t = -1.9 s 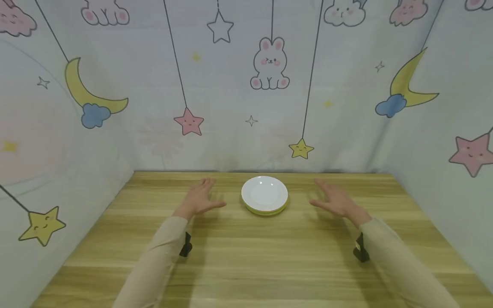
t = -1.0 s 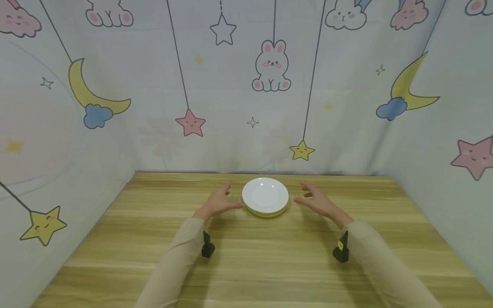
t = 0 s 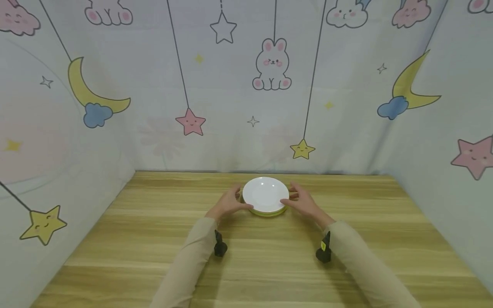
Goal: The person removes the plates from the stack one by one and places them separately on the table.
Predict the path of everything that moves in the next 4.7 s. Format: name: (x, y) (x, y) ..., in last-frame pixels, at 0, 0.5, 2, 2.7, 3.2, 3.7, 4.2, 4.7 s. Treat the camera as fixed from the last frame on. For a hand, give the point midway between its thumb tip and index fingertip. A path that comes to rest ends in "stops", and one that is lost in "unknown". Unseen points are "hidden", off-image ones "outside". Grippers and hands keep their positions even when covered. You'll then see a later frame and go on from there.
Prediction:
white plate: (266, 194) (266, 194) (268, 196) (273, 196) (277, 195) (284, 191) (295, 188) (306, 188)
right hand: (281, 190) (276, 193) (280, 192) (286, 190) (290, 188) (297, 185) (309, 183) (320, 184)

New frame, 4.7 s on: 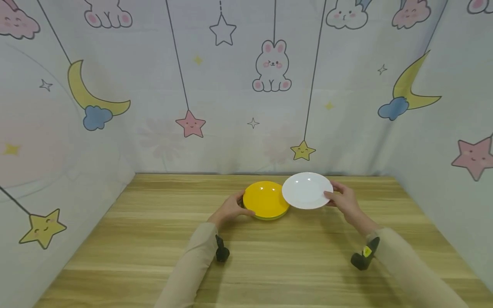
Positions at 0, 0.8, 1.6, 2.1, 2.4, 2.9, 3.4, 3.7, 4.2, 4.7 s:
white plate: (307, 190) (316, 194) (317, 199) (318, 201) stops
right hand: (321, 186) (330, 191) (330, 197) (330, 199) (330, 201) (332, 202) (333, 202) (332, 197) (314, 189) (297, 188)

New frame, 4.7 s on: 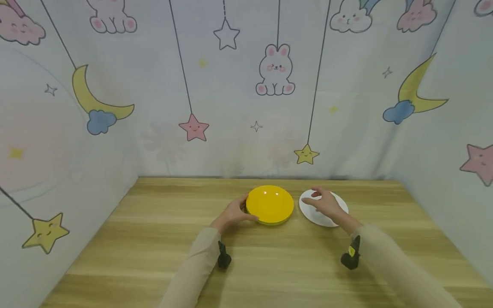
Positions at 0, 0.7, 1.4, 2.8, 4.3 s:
yellow plate: (270, 204) (270, 204) (269, 203) (276, 204) (308, 195)
right hand: (301, 192) (288, 196) (282, 200) (289, 196) (322, 189)

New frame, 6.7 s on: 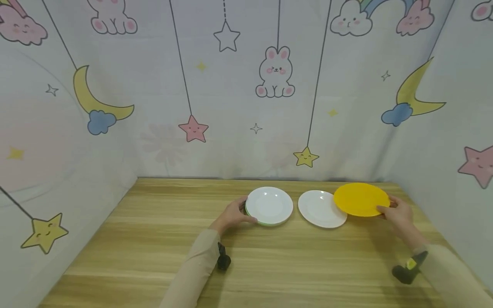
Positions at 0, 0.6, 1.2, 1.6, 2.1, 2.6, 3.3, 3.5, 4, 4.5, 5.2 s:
yellow plate: (361, 199) (369, 205) (376, 207) stops
right hand: (375, 201) (385, 209) (391, 214) (391, 216) (391, 218) (393, 215) (349, 196) (330, 195) (306, 197) (291, 201) (282, 204)

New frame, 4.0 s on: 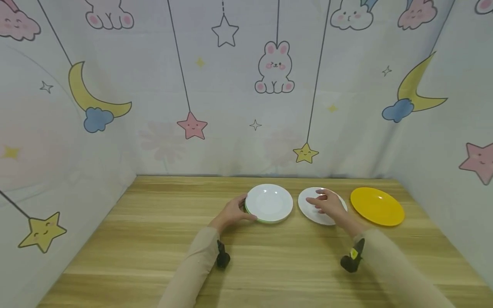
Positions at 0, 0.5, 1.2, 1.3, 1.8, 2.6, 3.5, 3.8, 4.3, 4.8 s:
white plate: (269, 202) (269, 202) (269, 202) (269, 202) (270, 203) (271, 200) (284, 198) (291, 199) (303, 203) (315, 209)
right hand: (306, 194) (290, 199) (282, 202) (282, 202) (283, 201) (285, 197) (298, 195) (305, 196) (317, 201) (328, 208)

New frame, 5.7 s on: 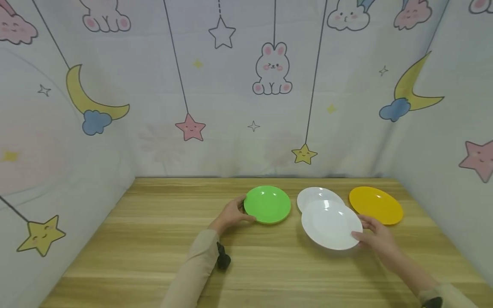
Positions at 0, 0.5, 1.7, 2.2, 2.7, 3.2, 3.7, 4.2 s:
white plate: (332, 225) (340, 236) (340, 255) stops
right hand: (348, 222) (356, 234) (354, 247) (355, 249) (355, 250) (356, 249) (348, 229) (313, 211)

